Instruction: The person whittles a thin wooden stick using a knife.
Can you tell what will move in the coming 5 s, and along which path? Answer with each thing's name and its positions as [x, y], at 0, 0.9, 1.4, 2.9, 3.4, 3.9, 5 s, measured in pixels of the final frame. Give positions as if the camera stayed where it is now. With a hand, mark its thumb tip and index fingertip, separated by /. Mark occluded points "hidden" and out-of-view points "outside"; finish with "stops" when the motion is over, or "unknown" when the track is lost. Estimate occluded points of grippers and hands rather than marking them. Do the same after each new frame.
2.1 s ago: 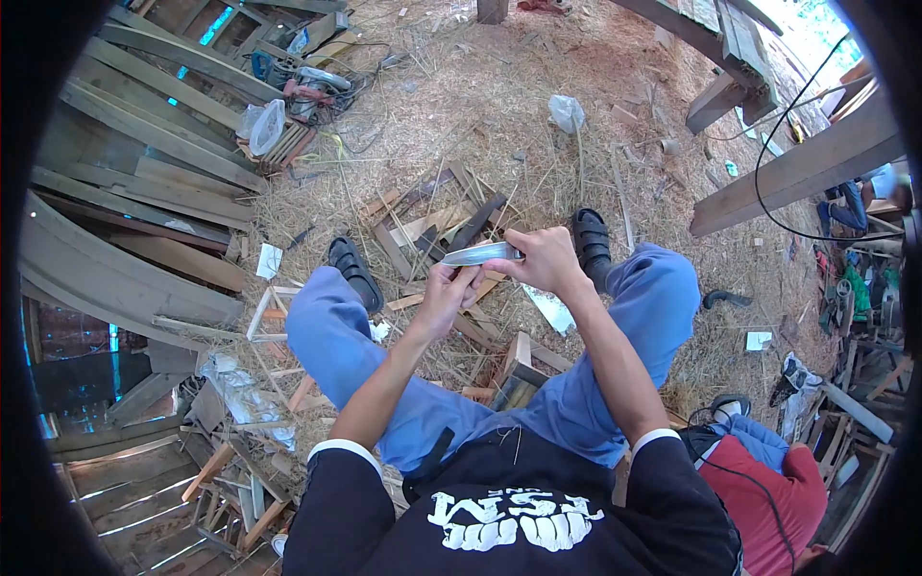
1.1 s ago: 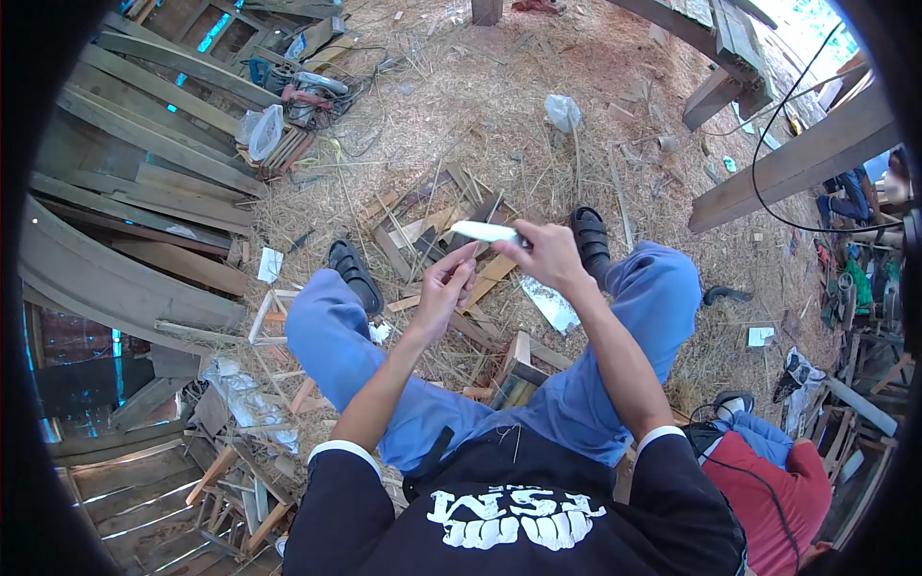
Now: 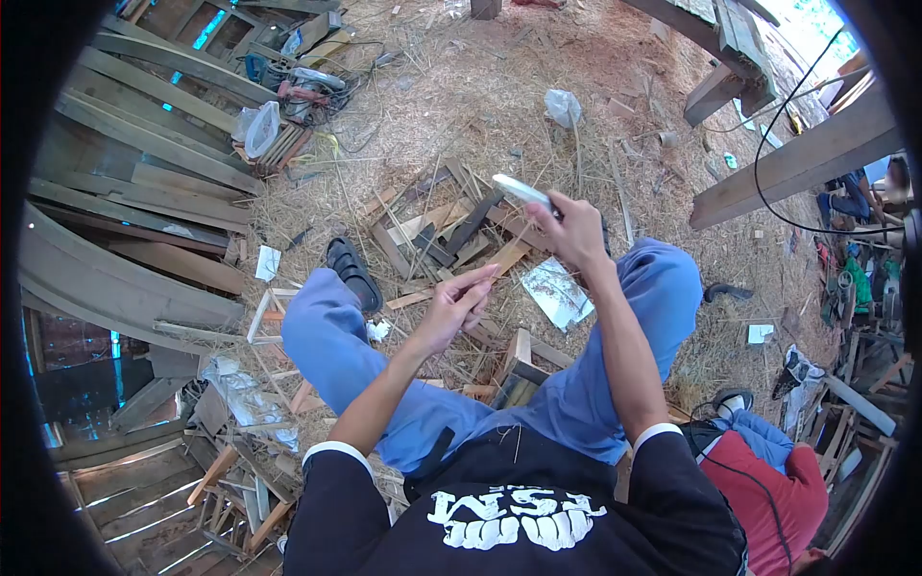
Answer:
knife with shiny blade and dark handle: [540, 200] [484, 260] [491, 261] [547, 191] [496, 241] [488, 254] [547, 186]
thin wooden stick: [490, 272] [461, 273] [463, 280] [471, 259] [470, 257] [464, 269] [472, 259]
left hand: [485, 284]/[497, 265] [472, 265]/[475, 244] [474, 268]/[483, 249] [467, 267]/[477, 248] stops
right hand: [524, 210]/[544, 214] [470, 275]/[487, 255] [478, 279]/[505, 257] [534, 194]/[555, 205] [485, 254]/[506, 240] [477, 271]/[495, 248] [541, 192]/[556, 207]

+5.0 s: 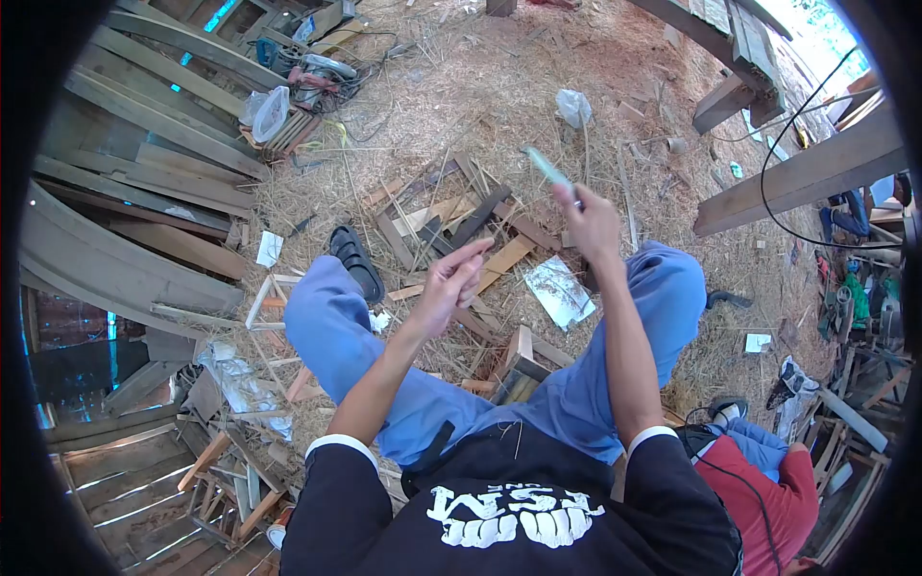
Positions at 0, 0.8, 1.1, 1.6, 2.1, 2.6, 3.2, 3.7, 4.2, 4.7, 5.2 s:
knife with shiny blade and dark handle: [560, 183] [499, 251] [519, 222] [515, 227] [569, 182] [503, 235] [505, 234] [501, 238] [506, 242] [527, 217] [561, 192]
thin wooden stick: [483, 251] [475, 265] [485, 247] [482, 248] [486, 246] [478, 255] [477, 254] [477, 257] [477, 258] [483, 235] [476, 225]
left hand: [476, 260]/[486, 237] [482, 266]/[489, 236] [482, 261]/[492, 237] [482, 258]/[492, 240] [480, 259]/[490, 238] [478, 257]/[487, 234] [479, 256]/[488, 237] [480, 254]/[494, 252] [482, 257]/[495, 258] [472, 249]/[484, 228] [463, 250]/[471, 226]
right hand: [555, 188]/[567, 204] [488, 266]/[510, 245] [504, 236]/[527, 224] [501, 240]/[528, 233] [559, 186]/[576, 200] [493, 251]/[518, 240] [496, 248]/[524, 240] [491, 255]/[515, 240] [494, 259]/[521, 240] [513, 229]/[543, 220] [552, 200]/[570, 211]

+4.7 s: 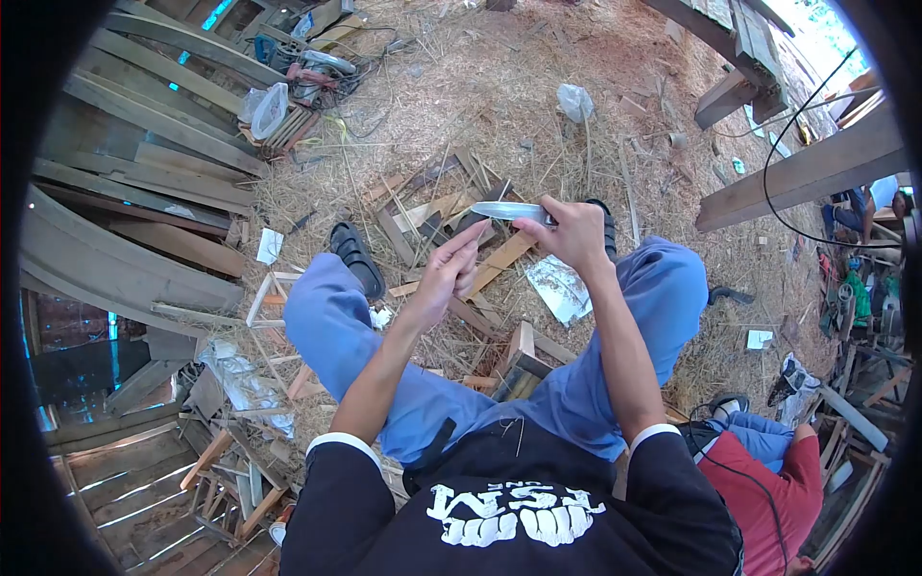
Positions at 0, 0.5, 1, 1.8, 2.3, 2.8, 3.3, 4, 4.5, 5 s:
knife with shiny blade and dark handle: [529, 213] [563, 188] [494, 242] [512, 231] [546, 198] [498, 244] [548, 192] [505, 234] [528, 212] [504, 241]
thin wooden stick: [484, 232] [477, 221] [472, 256] [476, 247] [482, 233] [472, 258] [485, 233] [479, 250] [487, 233] [478, 254]
left hand: [473, 246]/[485, 224] [463, 246]/[472, 222] [477, 252]/[485, 228] [476, 247]/[489, 248] [475, 252]/[484, 231] [479, 255]/[493, 243] [478, 249]/[487, 229] [482, 252]/[494, 244] [484, 252]/[489, 226] [482, 253]/[494, 252]
right hand: [515, 226]/[545, 216] [554, 196]/[572, 207] [482, 261]/[507, 240] [500, 244]/[531, 230] [537, 208]/[562, 213] [488, 260]/[514, 241] [535, 202]/[553, 206] [496, 247]/[518, 233] [516, 218]/[533, 218] [494, 255]/[515, 237]

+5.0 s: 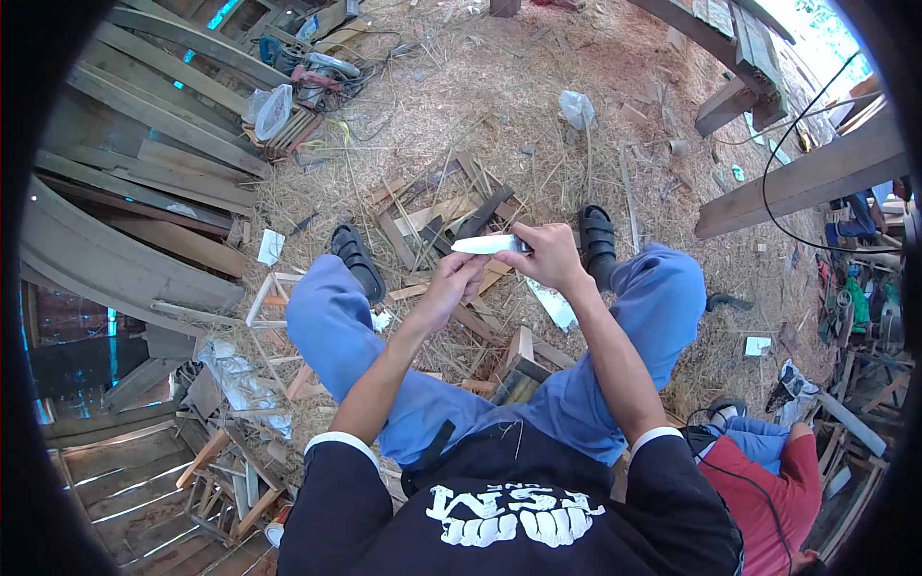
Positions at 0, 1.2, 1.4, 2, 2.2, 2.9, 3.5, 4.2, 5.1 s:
knife with shiny blade and dark handle: [506, 245] [548, 207] [543, 216] [605, 196] [590, 189] [502, 236] [534, 228] [499, 239] [527, 230]
thin wooden stick: [480, 258] [497, 243] [505, 246] [532, 211] [480, 190] [465, 222] [502, 133] [526, 161] [570, 161]
left hand: [483, 257]/[495, 256] [487, 256]/[491, 249] [493, 261]/[495, 255] [482, 257]/[478, 231] [482, 260]/[483, 240] [479, 247]/[489, 249] [478, 239]/[480, 241] [492, 239]/[494, 230] [521, 234]/[528, 222]
right hand: [496, 259]/[517, 241] [530, 220]/[541, 211] [526, 230]/[538, 225] [584, 192]/[584, 200] [560, 197]/[558, 207] [490, 257]/[485, 276] [533, 241]/[536, 240] [501, 248]/[510, 236] [529, 246]/[537, 216]

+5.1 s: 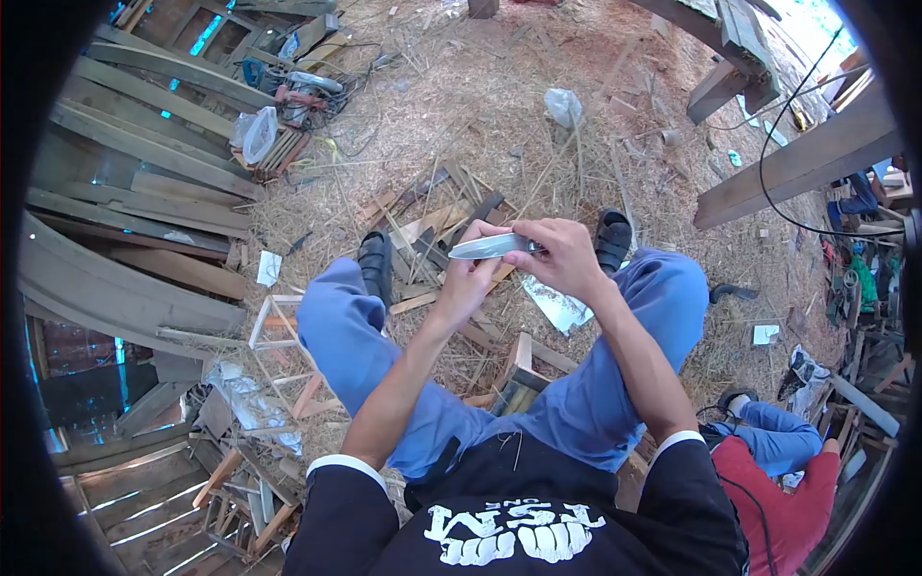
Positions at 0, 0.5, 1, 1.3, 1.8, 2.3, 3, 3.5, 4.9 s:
knife with shiny blade and dark handle: [506, 245] [559, 167] [501, 229] [499, 240] [506, 239] [555, 186] [492, 255] [493, 255] [485, 254]
thin wooden stick: [547, 167] [541, 180] [523, 152] [543, 150] [546, 145] [543, 146] [537, 156] [539, 153] [521, 153]
left hand: [502, 248]/[509, 235] [492, 274]/[497, 266] [481, 240]/[487, 232] [491, 244]/[496, 235] [494, 242]/[500, 238] [486, 254]/[492, 246] [485, 252]/[493, 245] [488, 257]/[497, 242] [484, 259]/[488, 238]
right hand: [508, 262]/[516, 229] [558, 181]/[568, 172] [501, 245]/[509, 220] [498, 257]/[504, 231] [505, 254]/[514, 224] [552, 200]/[561, 189] [493, 271]/[499, 244] [494, 271]/[504, 247] [483, 275]/[499, 246]

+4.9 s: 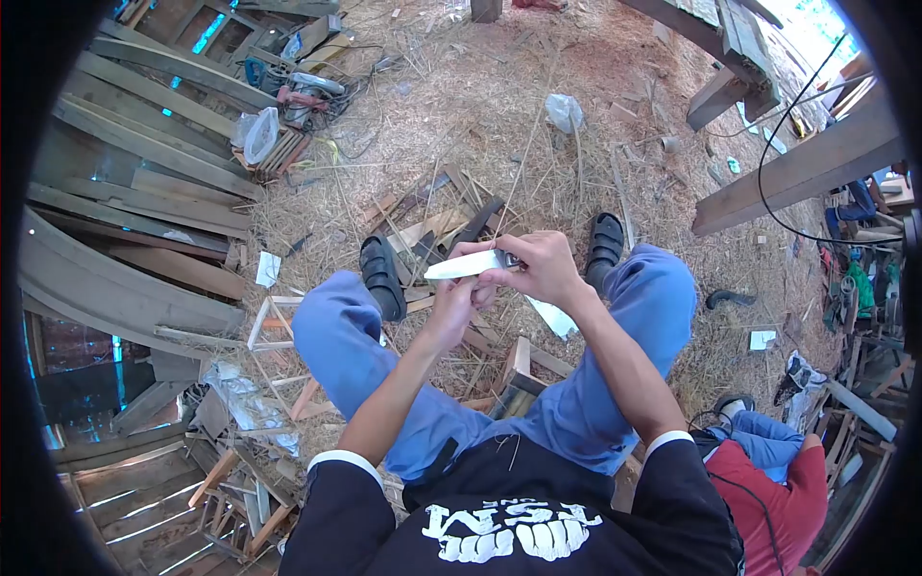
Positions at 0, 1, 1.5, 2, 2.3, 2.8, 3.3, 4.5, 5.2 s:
knife with shiny blade and dark handle: [487, 261] [498, 254] [549, 210] [507, 264] [562, 198] [511, 227] [489, 246] [539, 218] [493, 254]
thin wooden stick: [524, 161] [537, 175] [547, 182] [555, 175] [570, 175] [526, 145] [517, 142] [548, 170] [527, 147]
left hand: [486, 266]/[490, 244] [486, 263]/[493, 246] [493, 274]/[504, 254] [499, 272]/[509, 245] [509, 285]/[524, 262] [493, 255]/[504, 242] [486, 254]/[491, 230] [497, 266]/[504, 247] [491, 259]/[495, 236]
right hand: [485, 281]/[501, 253] [494, 275]/[509, 238] [541, 221]/[557, 208] [502, 281]/[520, 253] [554, 211]/[573, 206] [506, 244]/[521, 223] [487, 267]/[498, 237] [528, 232]/[551, 221] [491, 275]/[514, 251]

